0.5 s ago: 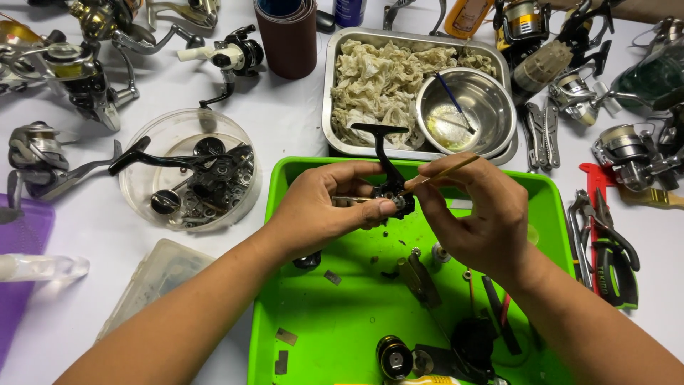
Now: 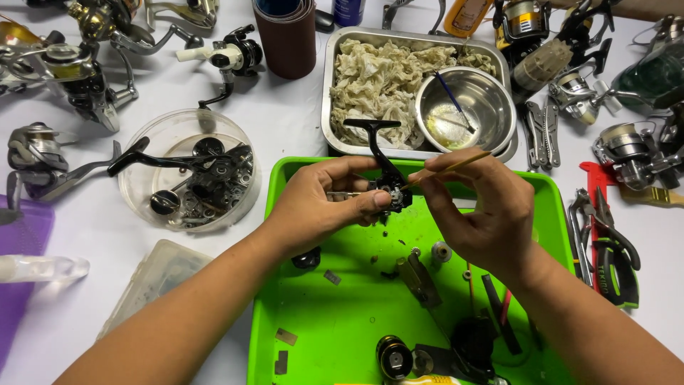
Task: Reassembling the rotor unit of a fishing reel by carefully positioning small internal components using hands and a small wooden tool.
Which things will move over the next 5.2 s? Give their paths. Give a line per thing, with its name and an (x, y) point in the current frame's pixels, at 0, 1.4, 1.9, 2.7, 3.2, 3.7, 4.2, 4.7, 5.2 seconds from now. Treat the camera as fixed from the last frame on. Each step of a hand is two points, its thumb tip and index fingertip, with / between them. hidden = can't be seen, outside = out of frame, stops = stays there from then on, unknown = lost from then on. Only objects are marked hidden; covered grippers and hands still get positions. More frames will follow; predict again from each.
right hand: (426, 179)/(429, 168) (424, 182)/(429, 173) (423, 186)/(428, 174) (419, 183)/(425, 172) (420, 183)/(426, 173) (418, 183)/(424, 172) (418, 182)/(424, 171) (438, 175)/(443, 167) (423, 182)/(429, 173)

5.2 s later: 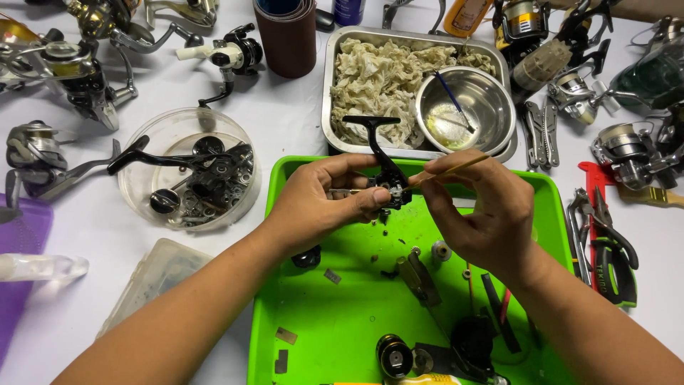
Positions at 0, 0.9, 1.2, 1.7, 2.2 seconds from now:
thin wooden stick: (449, 170) (458, 165) (582, 101) (448, 75) (377, 25)
left hand: (382, 196)/(378, 162) (383, 199)/(378, 162) (382, 197)/(376, 161) (376, 188)/(367, 152) (376, 195)/(371, 162)
right hand: (424, 181)/(429, 172) (436, 177)/(440, 165) (532, 123)/(553, 110) (448, 96)/(448, 63) (377, 58)/(372, 54)

